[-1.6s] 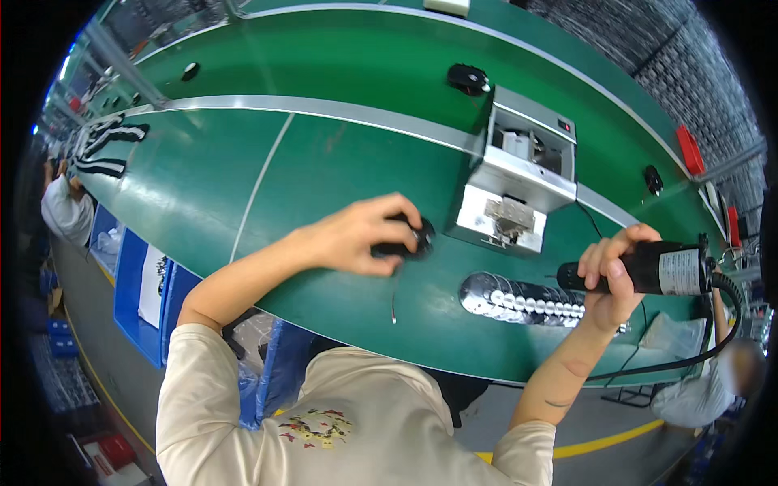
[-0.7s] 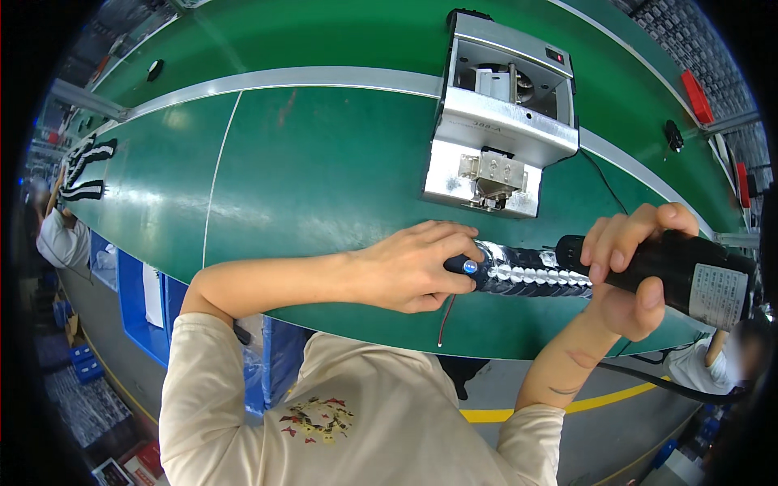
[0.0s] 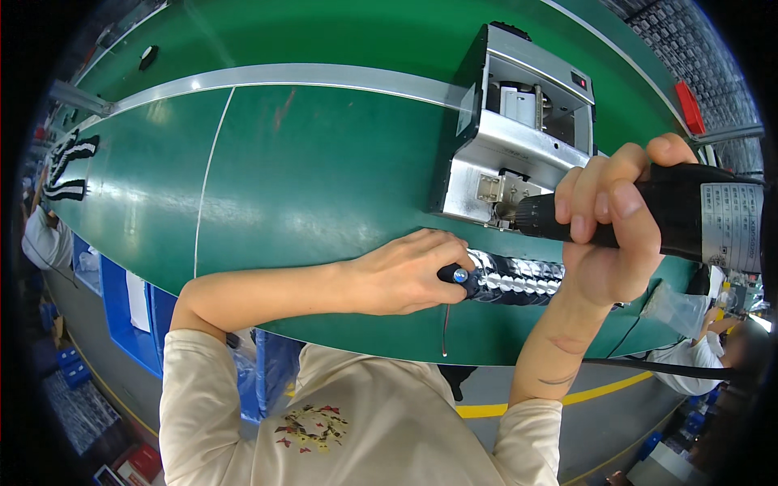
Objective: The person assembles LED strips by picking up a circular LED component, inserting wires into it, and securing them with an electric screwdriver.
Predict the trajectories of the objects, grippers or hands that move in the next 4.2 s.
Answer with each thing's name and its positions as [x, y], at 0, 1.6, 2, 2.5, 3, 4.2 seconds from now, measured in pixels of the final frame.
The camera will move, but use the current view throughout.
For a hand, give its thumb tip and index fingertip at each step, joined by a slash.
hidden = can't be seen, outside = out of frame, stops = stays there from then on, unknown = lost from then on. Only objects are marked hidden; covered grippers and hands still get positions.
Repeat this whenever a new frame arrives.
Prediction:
black electric screwdriver: [650, 219] [653, 251] [627, 246] [578, 321] [562, 351] [646, 303]
round black LED component with wire: [456, 275] [457, 274] [451, 273] [454, 275] [454, 275] [503, 26]
round black LED component with wire: [148, 57] [148, 57] [148, 57] hidden hidden [213, 32]
left hand: [442, 299]/[454, 295] [444, 302]/[460, 297] [443, 301]/[458, 299] [447, 306]/[460, 300] [437, 312]/[459, 298] [240, 37]/[222, 44]
right hand: [621, 190]/[645, 120] [657, 252]/[697, 180] [608, 247]/[641, 186] [541, 326]/[599, 290] [507, 342]/[558, 318] [611, 304]/[662, 252]

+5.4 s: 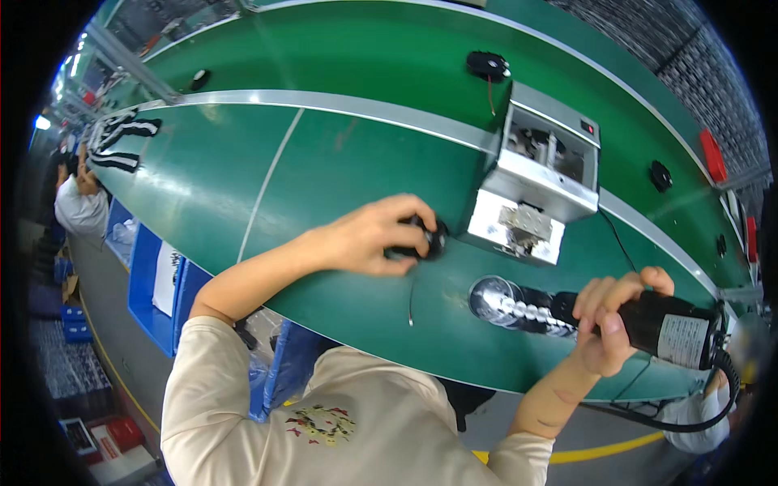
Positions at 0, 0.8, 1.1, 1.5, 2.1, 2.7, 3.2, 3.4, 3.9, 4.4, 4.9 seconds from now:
black electric screwdriver: [638, 323] [647, 332] [651, 253] [627, 220] [586, 302] [624, 270] [616, 258] [589, 320] [564, 348] [615, 352] [634, 345]
round black LED component with wire: [418, 238] [494, 295] [495, 291] [472, 280] [470, 282] [470, 287] [471, 290] [473, 290] [476, 293] [458, 286] [504, 84]
left hand: [410, 262]/[416, 252] [473, 321]/[487, 318] [479, 326]/[478, 317] [462, 322]/[472, 318] [464, 326]/[476, 324] [465, 324]/[478, 322] [465, 325]/[479, 323] [464, 322]/[478, 321] [459, 329]/[476, 326] [447, 316]/[477, 313] [331, 82]/[316, 67]
right hand: [612, 317]/[655, 260] [631, 343]/[676, 265] [627, 240]/[661, 173] [595, 207]/[619, 166] [548, 297]/[590, 269] [621, 266]/[659, 215] [597, 253]/[628, 208] [564, 315]/[612, 280] [514, 338]/[563, 320] [601, 375]/[668, 319] [605, 342]/[654, 294]

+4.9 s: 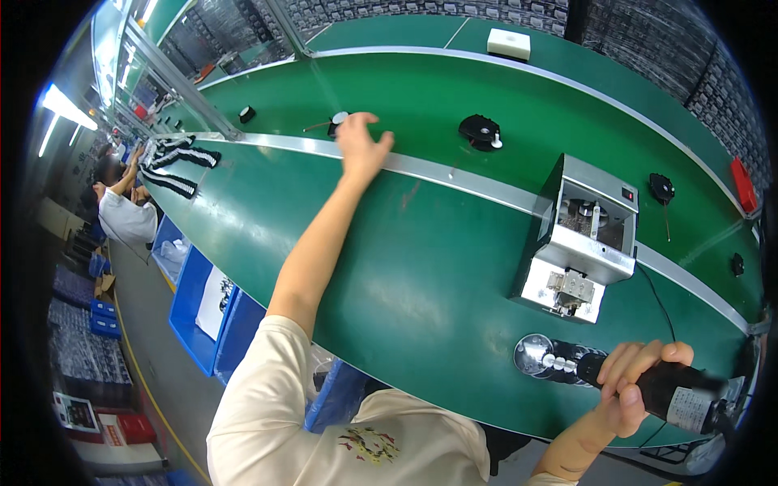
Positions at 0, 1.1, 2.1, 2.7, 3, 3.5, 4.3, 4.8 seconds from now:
black electric screwdriver: [654, 389] [655, 382] [670, 347] [643, 290] [626, 353] [615, 363] [642, 294] [609, 377]
round black LED component with wire: [340, 124] [468, 276] [537, 351] [522, 337] [521, 338] stops
left hand: [388, 138]/[375, 122] [440, 291]/[450, 282] [519, 376]/[524, 369] [510, 372]/[522, 370] stops
right hand: [628, 388]/[674, 343] [621, 382]/[660, 329] [664, 356]/[700, 278] [626, 286]/[649, 240] [602, 356]/[645, 322] [569, 356]/[608, 336] [629, 290]/[651, 247] [588, 377]/[629, 351]

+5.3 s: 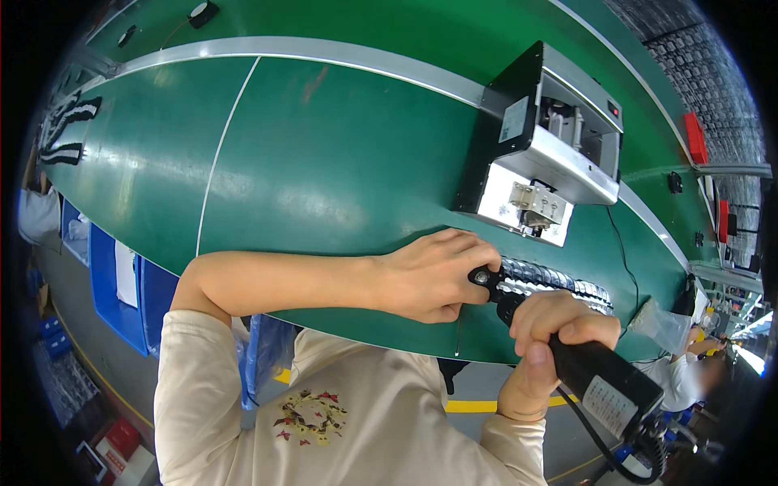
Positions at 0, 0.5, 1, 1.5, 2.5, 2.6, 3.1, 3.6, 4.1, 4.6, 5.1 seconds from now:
black electric screwdriver: [583, 362] [652, 344] [643, 327] [638, 322] [644, 327] [645, 326] [648, 332] [673, 311] [667, 236] [616, 309] [608, 305]
round black LED component with wire: [484, 277] [424, 293] [585, 64] stops
round black LED component with wire: [203, 13] [203, 13] [224, 1] [252, 1] [446, 244] [484, 275] [521, 297] [510, 291] [483, 276] [471, 270] [472, 271]
left hand: [454, 305]/[474, 300] [401, 280]/[443, 275] [263, 21]/[246, 9] [261, 10]/[246, 13] [379, 238]/[391, 235] [416, 270]/[434, 265] [464, 301]/[485, 296] [469, 301]/[480, 292] [462, 296]/[459, 289] [456, 299]/[465, 295] [454, 300]/[465, 295]
right hand: [530, 344]/[574, 331] [642, 355]/[697, 295] [617, 322]/[661, 273] [609, 318]/[646, 266] [607, 321]/[651, 262] [606, 318]/[650, 259] [604, 325]/[647, 265] [663, 301]/[705, 228] [637, 206]/[663, 160] [587, 303]/[637, 266] [547, 291]/[597, 269]

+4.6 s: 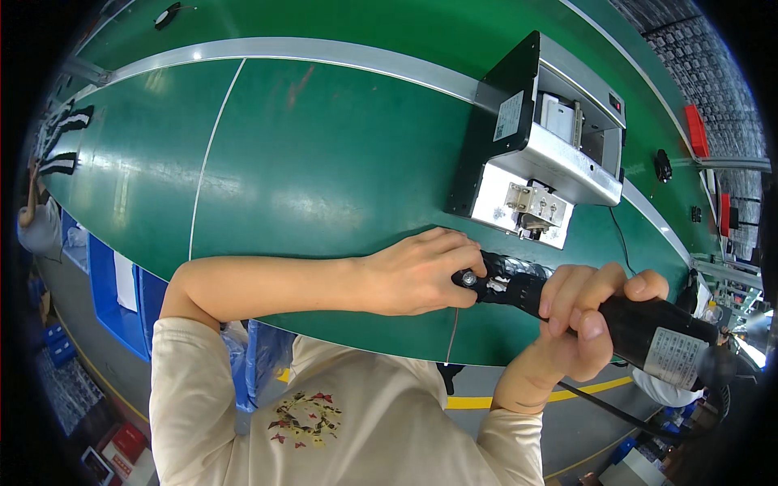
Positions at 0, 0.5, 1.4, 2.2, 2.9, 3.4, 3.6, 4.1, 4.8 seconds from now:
black electric screwdriver: [617, 323] [608, 319] [645, 292] [578, 376] [646, 343] [639, 328] [638, 326] [638, 344] [647, 339]
round black LED component with wire: [468, 278] [468, 279] [468, 279] [471, 284] [414, 211] outside stops
round black LED component with wire: [167, 15] [167, 15] [167, 15] [167, 15] [167, 15] outside outside [266, 119] [519, 320]
left hand: [455, 304]/[463, 299] [452, 304]/[463, 299] [451, 300]/[466, 299] [446, 310]/[465, 303] [390, 193]/[425, 170] [254, 9]/outside [257, 3]/outside [240, 142]/[292, 67] [461, 304]/[476, 293]
right hand: [587, 317]/[640, 277] [545, 303]/[599, 280] [629, 282]/[675, 234] [519, 355]/[571, 341] [633, 349]/[688, 294] [611, 322]/[649, 272] [607, 319]/[643, 269] [601, 339]/[641, 290] [598, 329]/[643, 279]

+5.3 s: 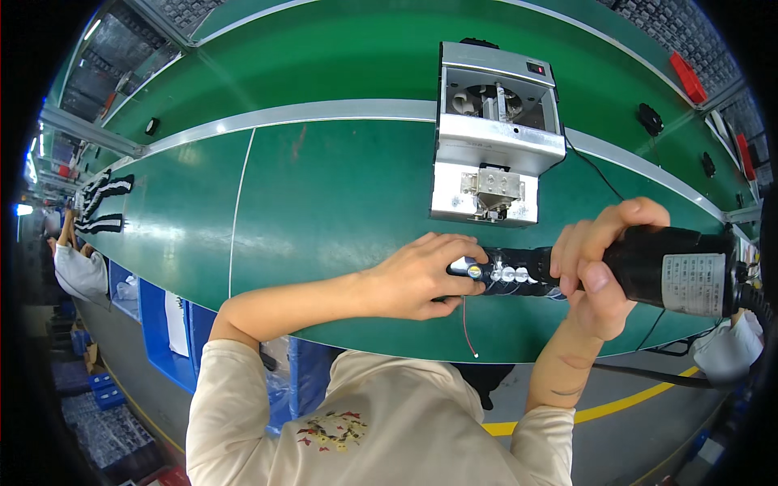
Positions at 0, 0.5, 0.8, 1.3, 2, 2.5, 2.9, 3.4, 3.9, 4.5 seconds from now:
black electric screwdriver: [638, 267] [609, 166] [585, 186] [559, 252] [611, 221] [580, 184] [565, 288] [539, 321] [640, 313] [639, 278]
round black LED component with wire: [467, 271] [450, 267] [445, 266] [453, 269] [462, 271] [463, 274] [473, 275] [478, 277] [466, 272] [386, 53]
left hand: [459, 302]/[478, 291] [456, 300]/[465, 293] [459, 300]/[469, 294] [457, 303]/[471, 298] [456, 299]/[470, 295] [455, 301]/[471, 295] [457, 302]/[473, 296] [460, 304]/[473, 297] [443, 300]/[474, 285] [294, 115]/[278, 93]
right hand: [589, 268]/[628, 185] [565, 147]/[583, 83] [554, 196]/[579, 124] [520, 256]/[557, 212] [602, 207]/[644, 126] [559, 182]/[586, 122] [533, 288]/[588, 243] [489, 325]/[539, 292] [638, 327]/[710, 231] [614, 280]/[658, 212]

